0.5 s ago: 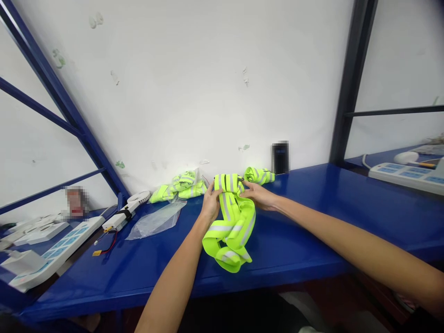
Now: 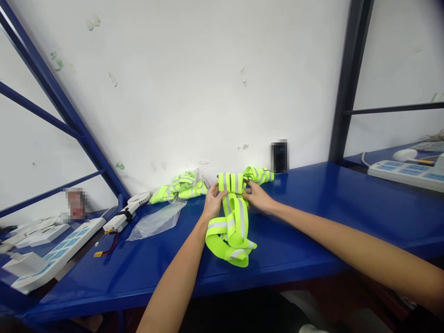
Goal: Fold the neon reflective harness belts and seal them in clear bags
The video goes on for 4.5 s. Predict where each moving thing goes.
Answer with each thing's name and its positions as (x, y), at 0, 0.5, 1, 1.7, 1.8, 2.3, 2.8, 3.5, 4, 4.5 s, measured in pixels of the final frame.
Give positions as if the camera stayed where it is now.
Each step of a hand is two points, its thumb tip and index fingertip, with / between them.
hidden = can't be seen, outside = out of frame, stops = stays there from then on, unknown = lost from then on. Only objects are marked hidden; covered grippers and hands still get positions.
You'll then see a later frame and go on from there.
neon reflective harness belt: (232, 215) (227, 220) (236, 203) (244, 193) (243, 196) (236, 198) (228, 203) (230, 196) (240, 193) (235, 194)
left hand: (228, 191)/(224, 181) (225, 193)/(222, 189) (228, 187)/(235, 186) (238, 208)/(237, 194) (230, 204)/(233, 190) (224, 187)/(223, 180) (208, 183)/(214, 193) (190, 182)/(204, 175) (232, 200)/(238, 194) (242, 202)/(242, 192)
right hand: (238, 196)/(235, 181) (235, 191)/(229, 187) (244, 187)/(242, 178) (248, 191)/(247, 174) (248, 195)/(245, 186) (244, 201)/(233, 188) (239, 212)/(226, 202) (230, 197)/(230, 196) (238, 187)/(245, 196) (242, 193)/(237, 189)

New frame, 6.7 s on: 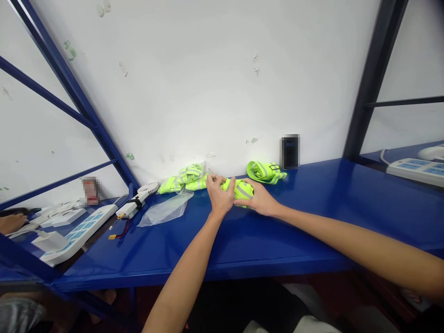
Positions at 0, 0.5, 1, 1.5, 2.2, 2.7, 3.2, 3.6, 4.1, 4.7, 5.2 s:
clear zip bag: (166, 208) (166, 208) (166, 208) (166, 208) (162, 210) (175, 206) (209, 200) (210, 201) (213, 196) (222, 200) (222, 200)
left hand: (232, 179)/(228, 185) (232, 180)/(236, 182) (222, 177)/(226, 184) (224, 179)/(231, 184) (205, 189)/(204, 187) (202, 196)/(197, 186) (230, 205)/(227, 186) (235, 212)/(236, 187) (241, 204)/(233, 190) (247, 214)/(241, 194) (245, 208)/(237, 196)
right hand: (235, 202)/(235, 183) (237, 192)/(243, 187) (234, 196)/(235, 184) (236, 196)/(236, 186) (249, 197)/(234, 184) (250, 194)/(234, 179) (250, 199)/(231, 191) (247, 202)/(232, 190) (245, 197)/(234, 182) (244, 205)/(233, 180) (243, 198)/(241, 191)

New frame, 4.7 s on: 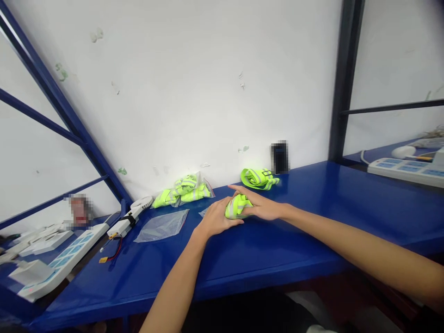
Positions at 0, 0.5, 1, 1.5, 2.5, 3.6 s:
neon reflective harness belt: (237, 206) (236, 206) (238, 207) (231, 206) (223, 217) (220, 221)
clear zip bag: (219, 210) (219, 210) (221, 210) (220, 208) (223, 214) (224, 220)
left hand: (245, 222)/(238, 202) (243, 216)/(234, 204) (245, 216)/(240, 205) (239, 214)/(234, 198) (230, 184)/(235, 186) (233, 194)/(228, 203)
right hand: (241, 213)/(229, 189) (239, 206)/(237, 199) (237, 206)/(230, 197) (239, 210)/(230, 203) (235, 211)/(227, 224) (237, 198)/(234, 202)

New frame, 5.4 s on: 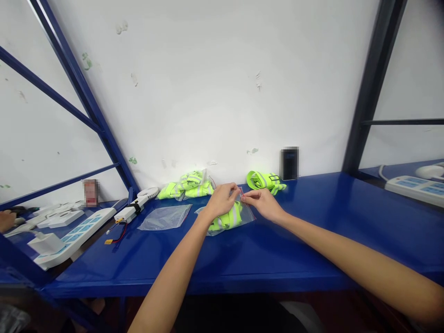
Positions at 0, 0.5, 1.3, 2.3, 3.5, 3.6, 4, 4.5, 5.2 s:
neon reflective harness belt: (226, 217) (224, 219) (225, 217) (224, 220) (228, 218) (227, 218) (227, 216) (230, 190) (223, 188)
clear zip bag: (229, 216) (227, 217) (228, 215) (226, 218) (228, 217) (228, 217) (228, 215) (229, 190) (223, 188)
left hand: (240, 190)/(240, 196) (239, 195)/(241, 198) (240, 195)/(240, 197) (240, 195)/(241, 198) (237, 187)/(240, 191) (238, 188)/(240, 192) (229, 186)/(233, 186) (206, 192)/(209, 197) (218, 202)/(222, 203)

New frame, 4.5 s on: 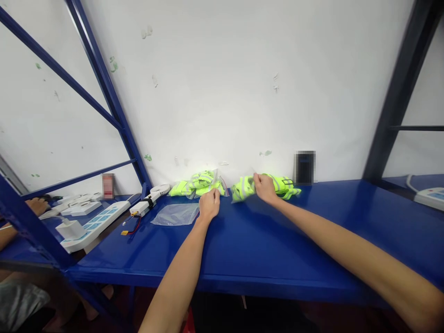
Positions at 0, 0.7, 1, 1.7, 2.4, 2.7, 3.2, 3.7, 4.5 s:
neon reflective harness belt: (245, 189) (235, 187) (243, 184) stops
neon reflective harness belt: (283, 187) (283, 187) (283, 187) (277, 194) (269, 221) (267, 224) (268, 248) (280, 255) (259, 252)
clear zip bag: (245, 189) (236, 187) (245, 184) stops
left hand: (217, 191)/(220, 196) (229, 201)/(232, 203) (228, 203)/(233, 204) (231, 202)/(237, 202) (258, 212)/(257, 192) (246, 192)/(240, 183) (248, 198)/(244, 214) (251, 203)/(246, 192) (240, 193)/(236, 201)
right hand: (255, 174)/(255, 187) (238, 189)/(237, 181) (255, 174)/(250, 172) (280, 200)/(270, 185) (269, 199)/(259, 190) (266, 210)/(258, 183) (267, 195)/(263, 189) (268, 192)/(260, 198) (255, 187)/(252, 185)

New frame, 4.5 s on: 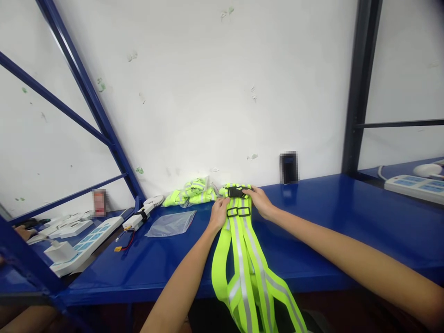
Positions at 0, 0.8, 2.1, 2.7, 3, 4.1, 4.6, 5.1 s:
neon reflective harness belt: (244, 252) (241, 255) (247, 256) (248, 261) (252, 259) (250, 252) (251, 250) (241, 250)
left hand: (230, 198)/(227, 206) (230, 198)/(229, 194) (239, 203)/(236, 194) (240, 200)/(240, 195) (243, 204)/(243, 196) unknown
right hand: (243, 191)/(241, 190) (239, 201)/(237, 199) (244, 201)/(238, 189) (246, 198)/(242, 194) (246, 201)/(243, 187) (240, 203)/(242, 186) (244, 197)/(245, 185) (248, 199)/(240, 186)

